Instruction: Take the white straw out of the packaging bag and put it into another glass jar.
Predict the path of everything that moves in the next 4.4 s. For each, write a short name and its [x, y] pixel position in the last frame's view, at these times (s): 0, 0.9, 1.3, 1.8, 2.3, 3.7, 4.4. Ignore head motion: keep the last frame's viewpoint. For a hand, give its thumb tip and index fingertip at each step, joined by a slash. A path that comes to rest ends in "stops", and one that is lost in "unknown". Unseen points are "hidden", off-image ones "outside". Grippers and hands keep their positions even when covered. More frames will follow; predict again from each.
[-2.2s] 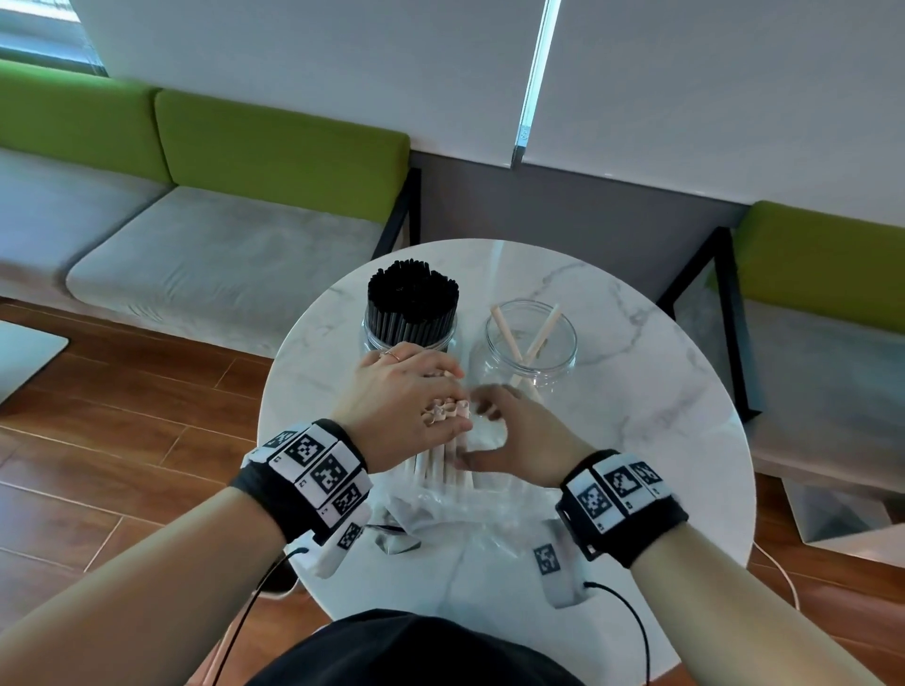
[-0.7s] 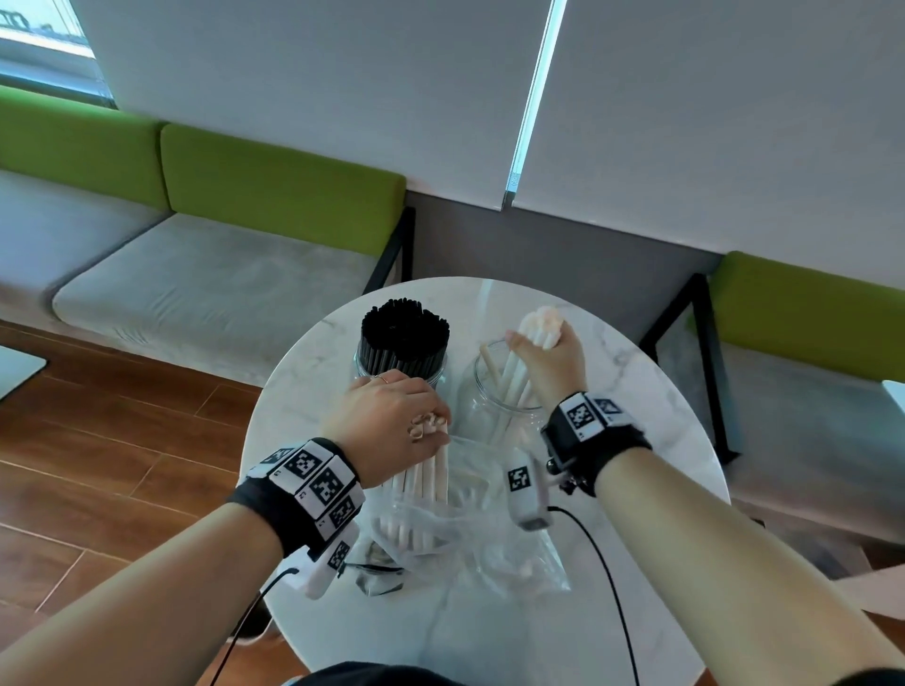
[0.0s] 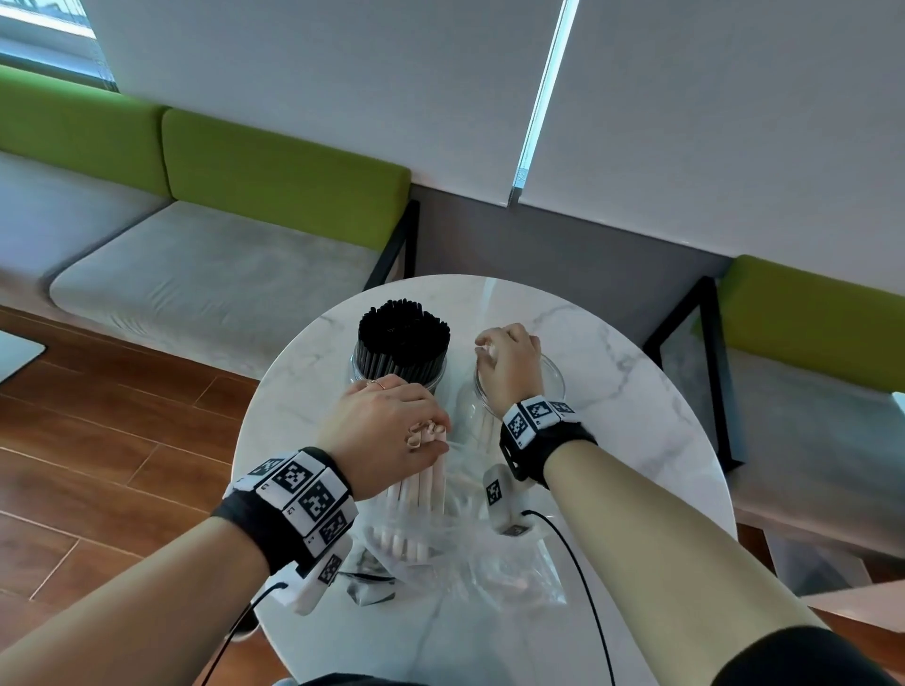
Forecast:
handful of white straws: [491, 385] [514, 379] [513, 379] [513, 378] [510, 385] [519, 385] [521, 401]
right hand: [482, 350]/[476, 342] [521, 359]/[522, 330] [528, 350]/[526, 324] [525, 347]/[524, 327] [516, 365]/[491, 329] [527, 331]/[536, 320] [519, 426]/[502, 407]

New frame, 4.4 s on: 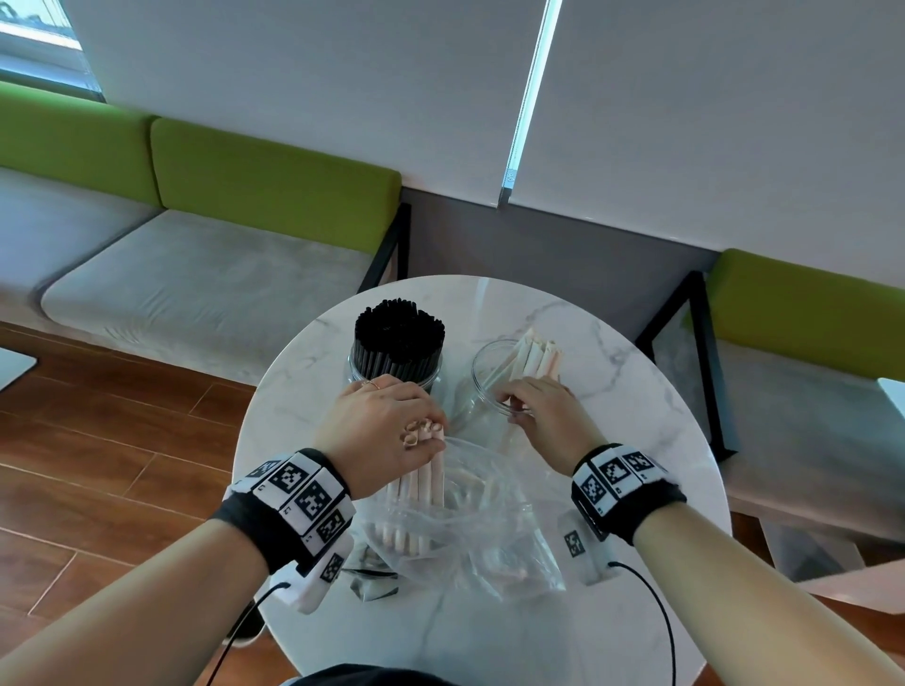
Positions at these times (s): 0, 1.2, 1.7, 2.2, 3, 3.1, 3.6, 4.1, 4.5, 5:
clear plastic packaging bag: [464, 522] [412, 527] [419, 533] [423, 533] [458, 513] stops
handful of white straws: hidden [441, 465] [458, 456] [456, 474] [601, 305] [575, 320] [495, 373] [485, 384] [495, 384] [508, 376]
left hand: [444, 443]/[443, 429] [422, 445]/[419, 428] [426, 440]/[421, 426] stops
right hand: [515, 419]/[498, 401] [416, 455]/[422, 442] [441, 430]/[442, 395] [428, 449]/[444, 402] [627, 241]/[650, 247] [590, 257]/[618, 260] [473, 331]/[482, 327] [468, 336]/[471, 337] [481, 348]/[487, 320] [510, 343]/[521, 329]

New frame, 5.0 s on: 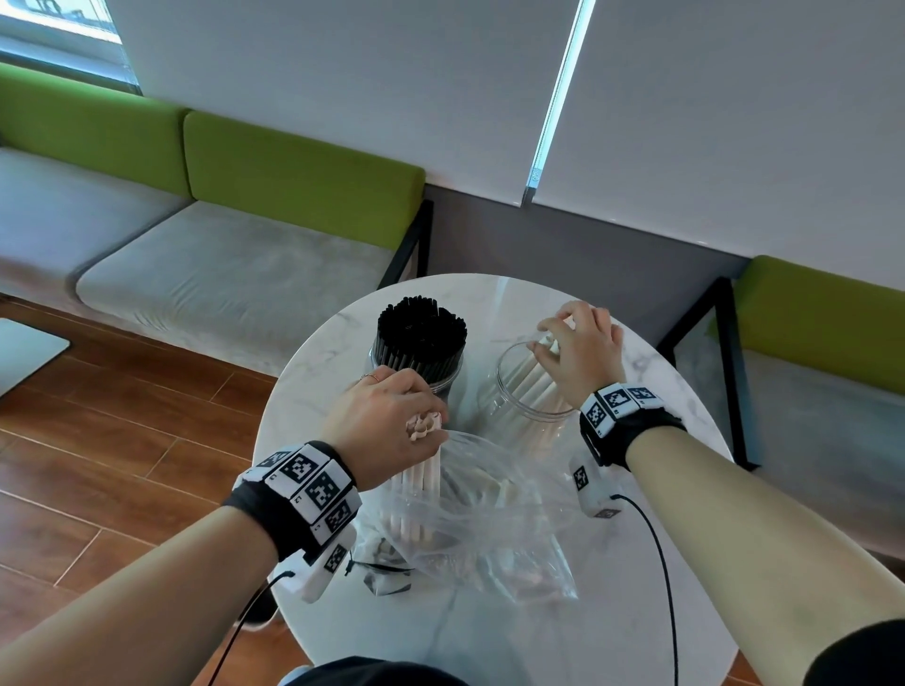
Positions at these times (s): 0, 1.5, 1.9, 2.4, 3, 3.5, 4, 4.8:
clear plastic packaging bag: [474, 518] [474, 516] [475, 516] [474, 516] [475, 516] [472, 517] [419, 534] [422, 529]
left hand: [447, 434]/[444, 423] [446, 433]/[443, 422] [447, 434]/[443, 422] [444, 432]/[441, 422] [446, 433]/[443, 421] [445, 437]/[441, 422] [426, 461]/[429, 393] [430, 447]/[423, 423]
right hand: [532, 345]/[544, 331] [543, 340]/[543, 324] [538, 341]/[533, 333] [529, 352]/[532, 343] [532, 348]/[545, 323] [483, 405]/[482, 351] [407, 469]/[417, 421] [439, 445]/[457, 426]

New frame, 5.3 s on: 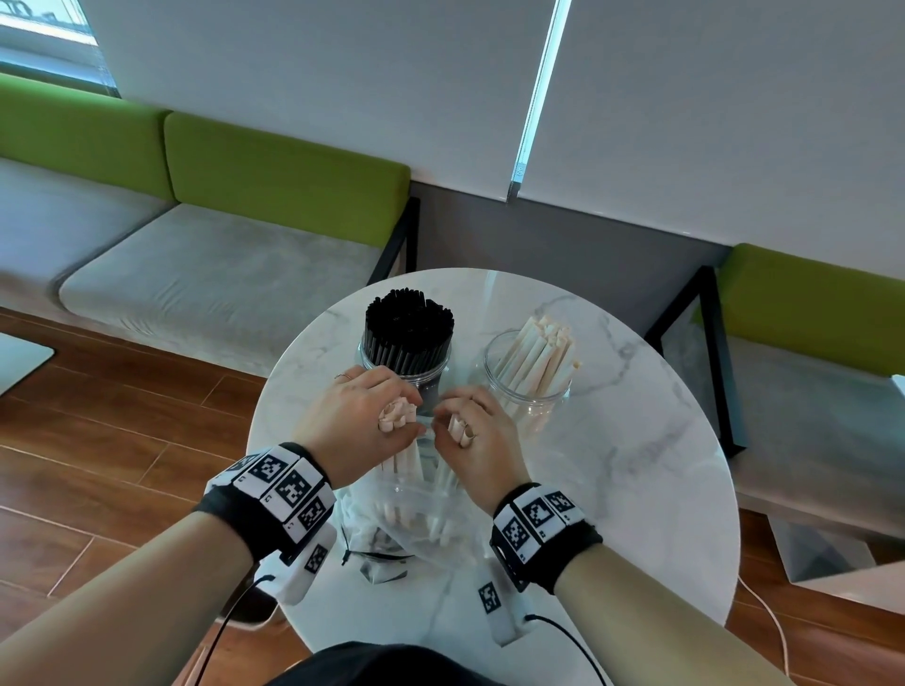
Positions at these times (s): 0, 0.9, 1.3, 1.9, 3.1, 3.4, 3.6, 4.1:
clear plastic packaging bag: [417, 512] [456, 498] [455, 495] [458, 497] stops
handful of white straws: [454, 453] [528, 337] [503, 367] [508, 361] hidden hidden hidden hidden
right hand: [439, 424]/[438, 413] [529, 283]/[531, 276] [508, 329]/[509, 305] [571, 348]/[572, 339] [502, 336]/[512, 317] [503, 341]/[492, 307] [514, 335]/[516, 321] [523, 319]/[524, 318]

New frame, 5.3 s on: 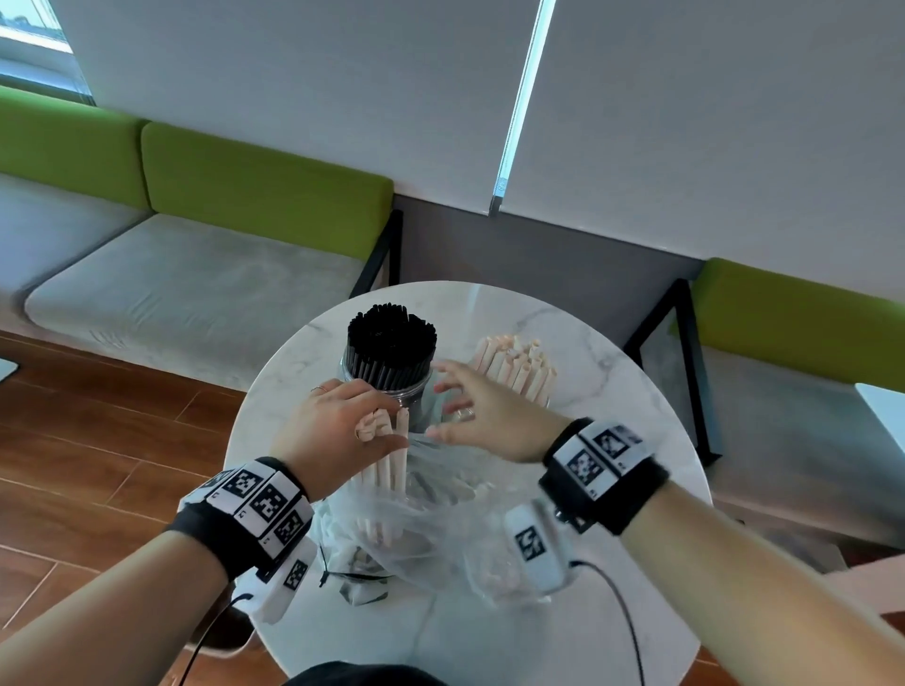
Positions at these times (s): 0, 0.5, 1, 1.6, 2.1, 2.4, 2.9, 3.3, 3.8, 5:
large bundle of white straws: [380, 474] [374, 467] [355, 475] stops
clear plastic packaging bag: [436, 519] [382, 533] [379, 531] [379, 533] [381, 533] [383, 533] [422, 536] [443, 517] stops
handful of white straws: hidden hidden [399, 462] [401, 460] [401, 469] [402, 471] [486, 405] [564, 326] [575, 325] [561, 346]
left hand: [411, 443]/[398, 417] [383, 455]/[385, 397] [386, 457]/[371, 415] [379, 450]/[366, 415] [383, 441]/[380, 420] [378, 438]/[372, 419] [384, 433]/[378, 421] [387, 436]/[379, 425] [382, 434]/[373, 423] [379, 442]/[369, 427]
right hand: [425, 436]/[430, 366] [372, 472]/[385, 421] [361, 475]/[387, 416] [369, 463]/[386, 402] [381, 447]/[385, 414] [388, 444]/[381, 416] [504, 332]/[515, 319] [601, 250]/[623, 234] [629, 250]/[650, 233] [600, 282]/[609, 268]

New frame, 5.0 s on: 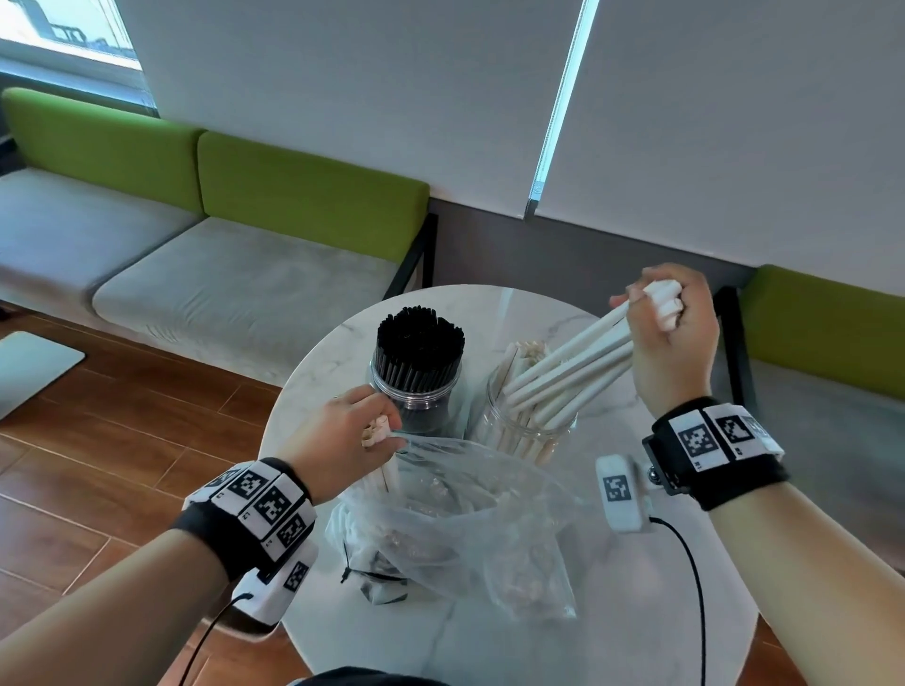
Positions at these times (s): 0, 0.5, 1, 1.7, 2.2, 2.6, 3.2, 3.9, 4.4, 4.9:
large bundle of white straws: [380, 477] [384, 477] [385, 477] [389, 474] [388, 472] [386, 473] [386, 471] [391, 457] [360, 453] [363, 452]
clear plastic packaging bag: [464, 519] [465, 521] [464, 521] [465, 518] [464, 518] [464, 519] [464, 517] [412, 527] [384, 526] [383, 524]
handful of white straws: [591, 355] [531, 399] [523, 405] [525, 394] [522, 393] [512, 398] [525, 387] hidden hidden hidden
left hand: [403, 444]/[394, 428] [405, 442]/[398, 426] [412, 442]/[407, 426] [415, 441]/[410, 427] [414, 437]/[407, 423] [412, 436]/[407, 422] [413, 439]/[406, 424] [424, 456]/[413, 402] [383, 468]/[378, 426] [392, 453]/[387, 437]
right hand: [635, 289]/[645, 275] [532, 374]/[523, 369] [516, 390]/[512, 371] [512, 393]/[533, 317] [510, 376]/[515, 342] [487, 380]/[499, 336] [508, 348]/[512, 325] [415, 474]/[425, 407] [374, 482]/[379, 429] [381, 452]/[400, 445]

